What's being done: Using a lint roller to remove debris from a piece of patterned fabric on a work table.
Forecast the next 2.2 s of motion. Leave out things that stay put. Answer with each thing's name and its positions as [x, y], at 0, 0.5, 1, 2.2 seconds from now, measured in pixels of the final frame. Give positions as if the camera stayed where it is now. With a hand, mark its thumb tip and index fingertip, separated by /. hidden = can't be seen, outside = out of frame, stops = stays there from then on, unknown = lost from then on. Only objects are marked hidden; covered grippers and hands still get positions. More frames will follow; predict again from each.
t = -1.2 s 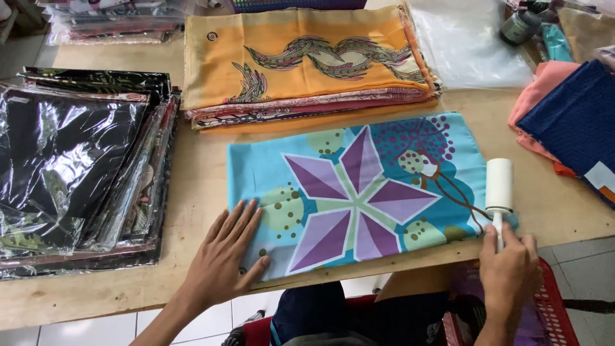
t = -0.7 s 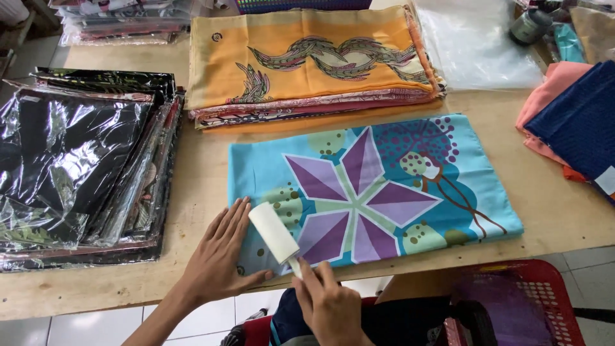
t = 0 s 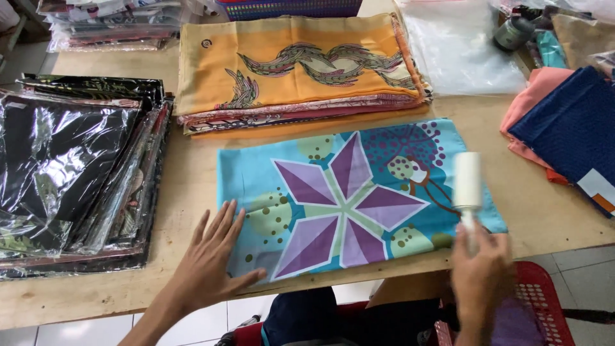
white lint roller: [468, 190] [384, 214] [471, 205] [383, 198]
left hand: [267, 270]/[244, 204] [302, 256]/[301, 206] [319, 243]/[315, 206] [337, 219]/[332, 172]
right hand: [456, 230]/[470, 226] [391, 262]/[404, 256] [463, 251]/[477, 241] [394, 239]/[401, 218]

